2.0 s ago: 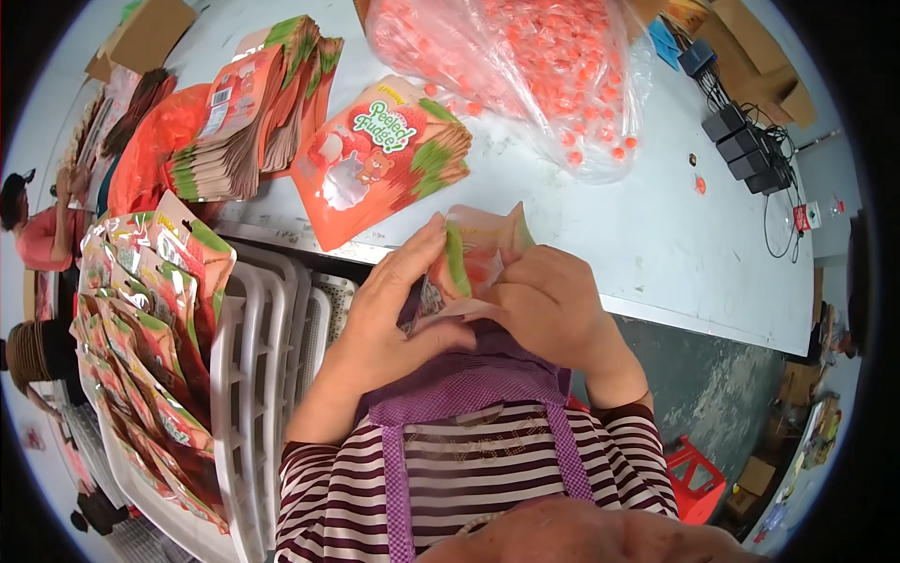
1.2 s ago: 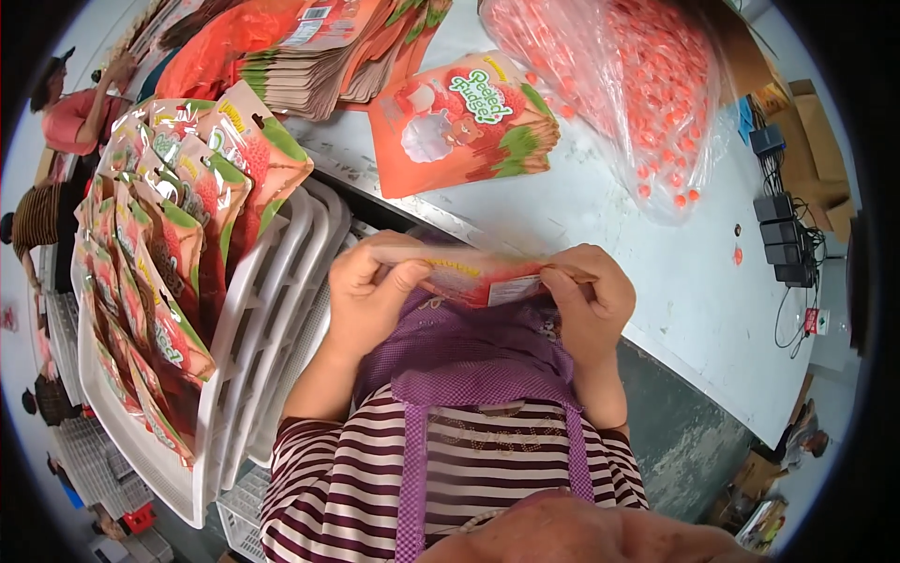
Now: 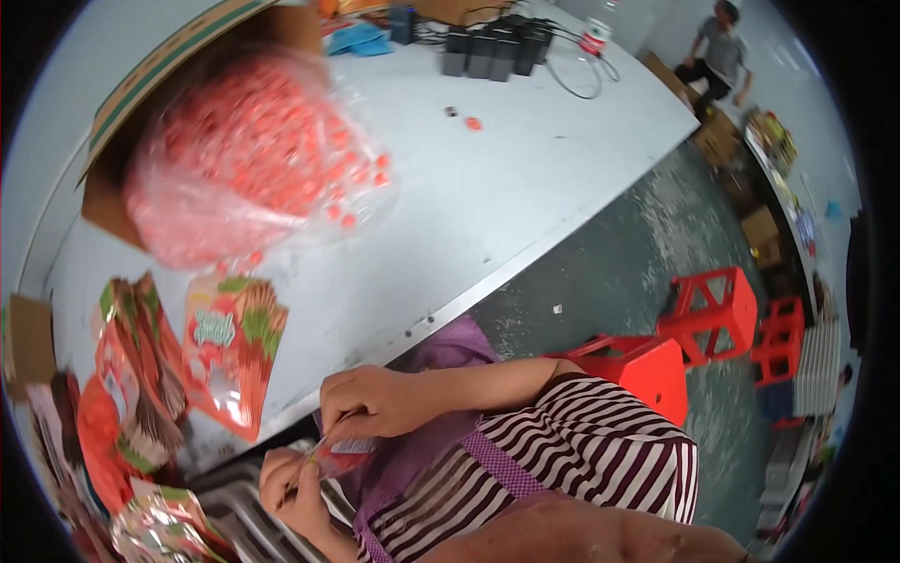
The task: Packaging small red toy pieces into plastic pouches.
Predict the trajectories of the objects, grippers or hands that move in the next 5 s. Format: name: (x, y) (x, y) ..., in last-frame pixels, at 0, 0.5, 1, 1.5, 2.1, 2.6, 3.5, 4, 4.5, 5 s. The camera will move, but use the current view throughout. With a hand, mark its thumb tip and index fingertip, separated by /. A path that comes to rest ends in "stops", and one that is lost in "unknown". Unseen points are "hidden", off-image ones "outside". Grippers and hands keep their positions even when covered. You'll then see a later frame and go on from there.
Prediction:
red printed candy pouch: (342, 448) (336, 452) (337, 452) (353, 458) (352, 453) (346, 451) hidden outside outside hidden
red printed candy pouch: (222, 352) (222, 352) (222, 352) (222, 352) (222, 352) (222, 352) (222, 352) (222, 352) (222, 352) (254, 349)
left hand: (313, 464)/(302, 465) (325, 449)/(322, 442) (327, 445)/(320, 437) (338, 455)/(338, 451) (345, 460)/(338, 452) (338, 471)/(323, 472) unknown
right hand: (338, 443)/(331, 432) (351, 430)/(359, 420) (354, 428)/(357, 419) (367, 435)/(370, 427) (371, 428)/(374, 421) (383, 421)/(377, 416) (339, 431)/(333, 427) (338, 448)/(330, 447) (358, 436)/(347, 433) (291, 302)/(292, 286)

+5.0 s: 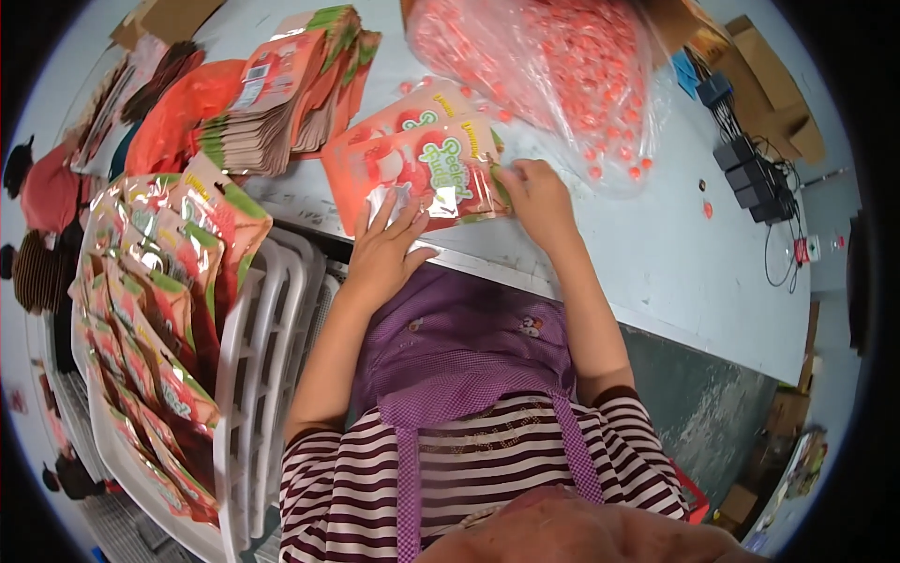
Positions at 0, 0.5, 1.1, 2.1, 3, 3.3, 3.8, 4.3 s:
red printed candy pouch: (429, 176) (404, 192) (428, 187) (447, 207) (432, 201) stops
handful of wrapped red pieces: hidden hidden hidden hidden hidden (597, 178) (612, 225) (589, 247)
left hand: (430, 254)/(427, 214) (448, 238)/(432, 223) (457, 251)/(456, 251) (449, 271)/(462, 244) (455, 227)/(443, 223) stops
right hand: (505, 179)/(514, 170) (462, 230)/(469, 229) (459, 269)/(474, 265) (498, 251)/(513, 251) (561, 128)/(561, 118) (593, 182)/(594, 176) (613, 244)/(617, 226) (610, 271)/(622, 251)

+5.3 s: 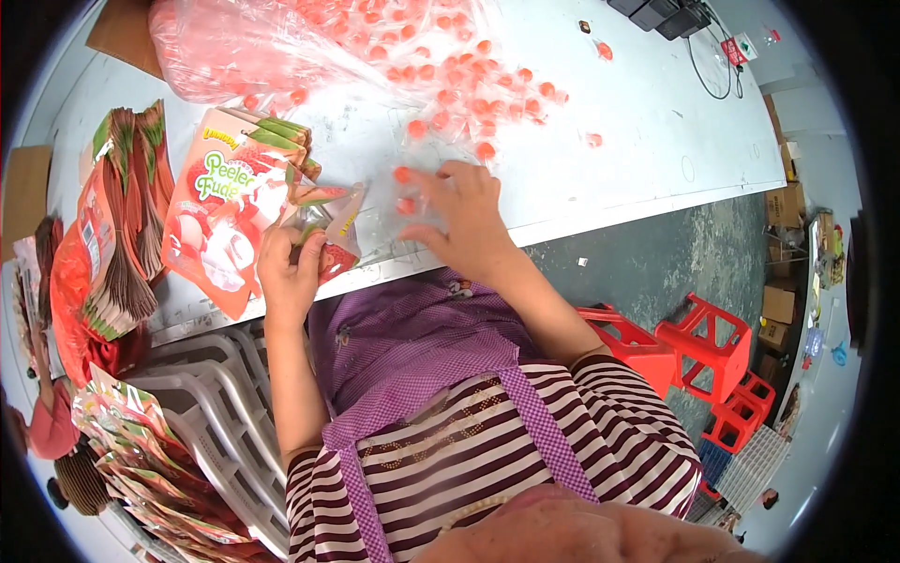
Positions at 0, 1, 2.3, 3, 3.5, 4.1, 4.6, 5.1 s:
handful of wrapped red pieces: hidden hidden hidden hidden (501, 109) (499, 143) (461, 176) (460, 182)
handful of wrapped red pieces: (415, 190) (392, 198) (383, 194) stops
right hand: (416, 223)/(418, 171) (421, 179)/(419, 145) (448, 134)/(435, 114) (426, 137)/(423, 114) (450, 135)/(460, 108) (476, 149)/(490, 120) (466, 166)/(465, 142) (525, 142)/(531, 125)

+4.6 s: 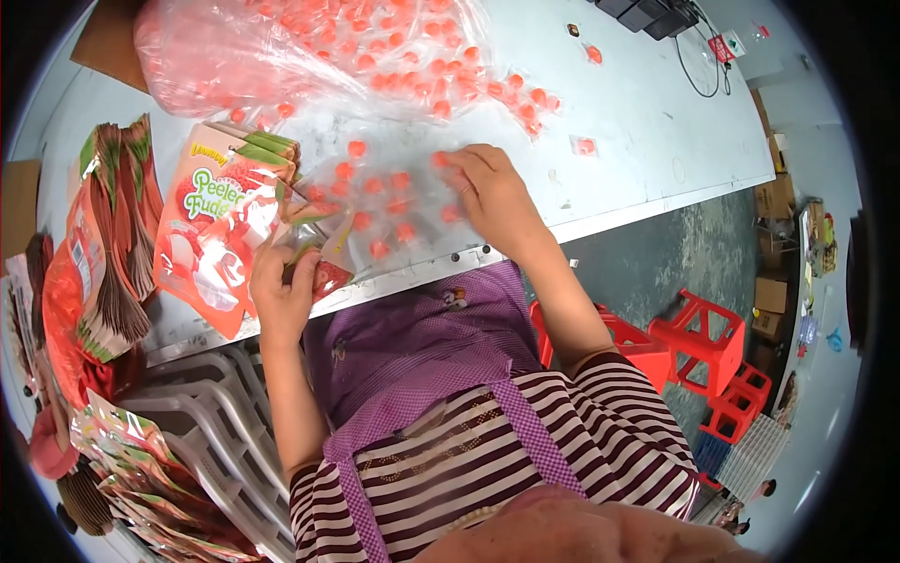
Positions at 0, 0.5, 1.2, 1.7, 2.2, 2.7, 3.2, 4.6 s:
red printed candy pouch: (284, 246) (286, 248) (285, 248) (284, 248) (278, 249) (280, 269) (303, 293) (309, 325)
handful of wrapped red pieces: (453, 186) (451, 192) (451, 192) (458, 187) (435, 190) (448, 187) (381, 207) (408, 246)
left hand: (311, 255)/(293, 262) (309, 254)/(292, 261) (311, 254)/(292, 263) (313, 252)/(300, 248) (309, 255)/(297, 245) (285, 276)/(266, 278) (347, 274)/(329, 263) (393, 310)/(372, 284)
right hand: (458, 176)/(457, 152) (516, 150)/(523, 132) (534, 160)/(545, 133) (456, 226)/(453, 161) (428, 242)/(413, 173) (435, 198)/(449, 178) (365, 175)/(355, 196) (385, 257)/(395, 247)

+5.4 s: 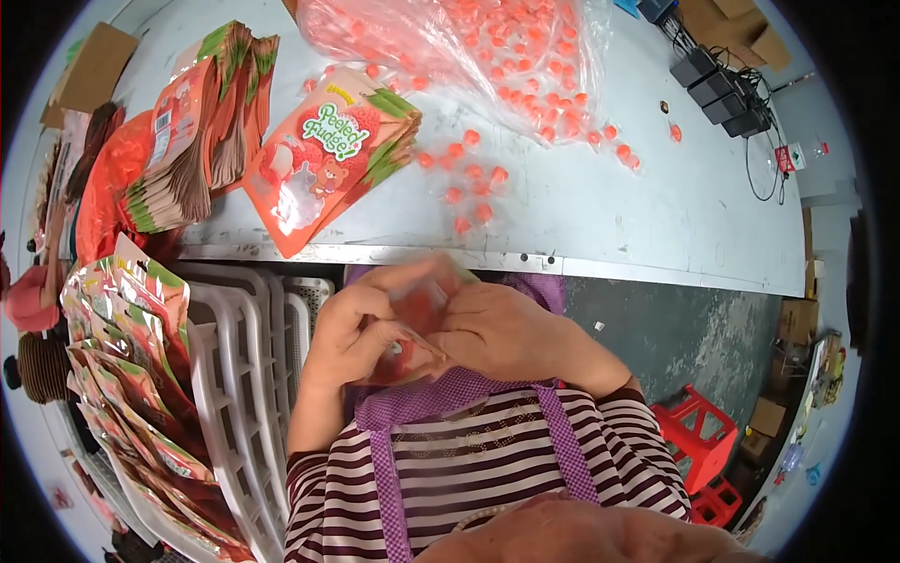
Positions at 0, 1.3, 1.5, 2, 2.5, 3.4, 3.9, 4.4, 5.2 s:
red printed candy pouch: (415, 321) (391, 227) (389, 225) (387, 234) (374, 278) (404, 265) (378, 275) (416, 312) (415, 276)
handful of wrapped red pieces: (470, 190) (470, 183) (493, 170) (436, 185) hidden hidden hidden hidden hidden
few wrapped red pieces: hidden hidden hidden (477, 143) (477, 143) (455, 171) hidden hidden hidden
left hand: (407, 324)/(386, 317) (399, 224)/(395, 220) (407, 225)/(401, 222) (422, 234)/(414, 227) (359, 274)/(346, 272) (398, 261)/(388, 257) (375, 270)/(360, 268) (394, 321)/(388, 322) (376, 311)/(367, 271)
right hand: (445, 366)/(438, 343) (456, 195)/(458, 181) (470, 172)/(477, 168) (429, 169)/(425, 169) (451, 310)/(412, 254) (443, 139)/(444, 146) (406, 306)/(410, 262) (455, 335)/(446, 327) (434, 334)/(444, 273)

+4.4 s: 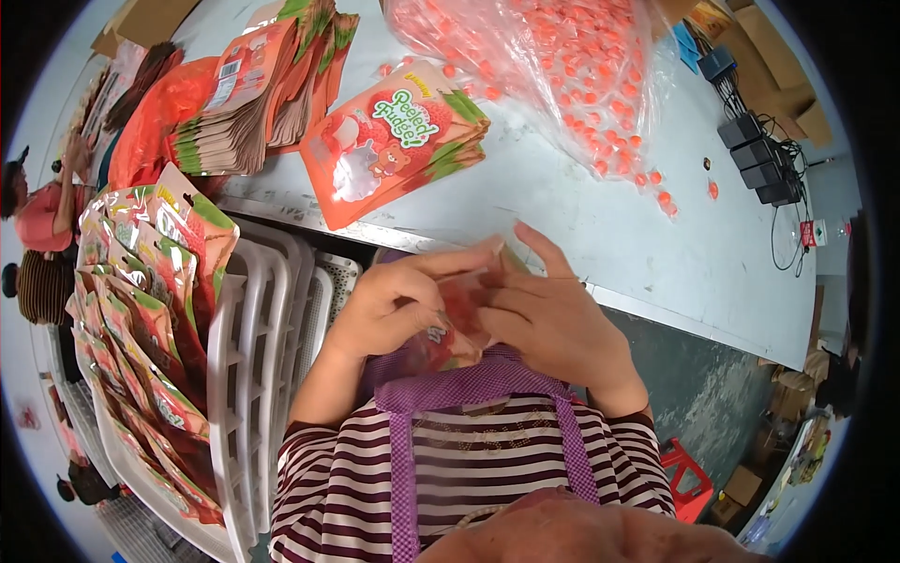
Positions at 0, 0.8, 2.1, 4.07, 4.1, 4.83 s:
red printed candy pouch: (464, 307) (468, 273) (457, 305) (390, 380) (380, 385) (167, 489)
left hand: (444, 310)/(436, 311) (421, 299)/(425, 258) (419, 301)/(417, 293) (357, 397)/(365, 377) (330, 411)/(333, 391) (160, 513)/(150, 492)
right hand: (493, 337)/(488, 327) (478, 330)/(504, 273) (474, 315)/(477, 301) (459, 325)/(465, 317) (460, 325)/(465, 315) (412, 342)/(413, 332)

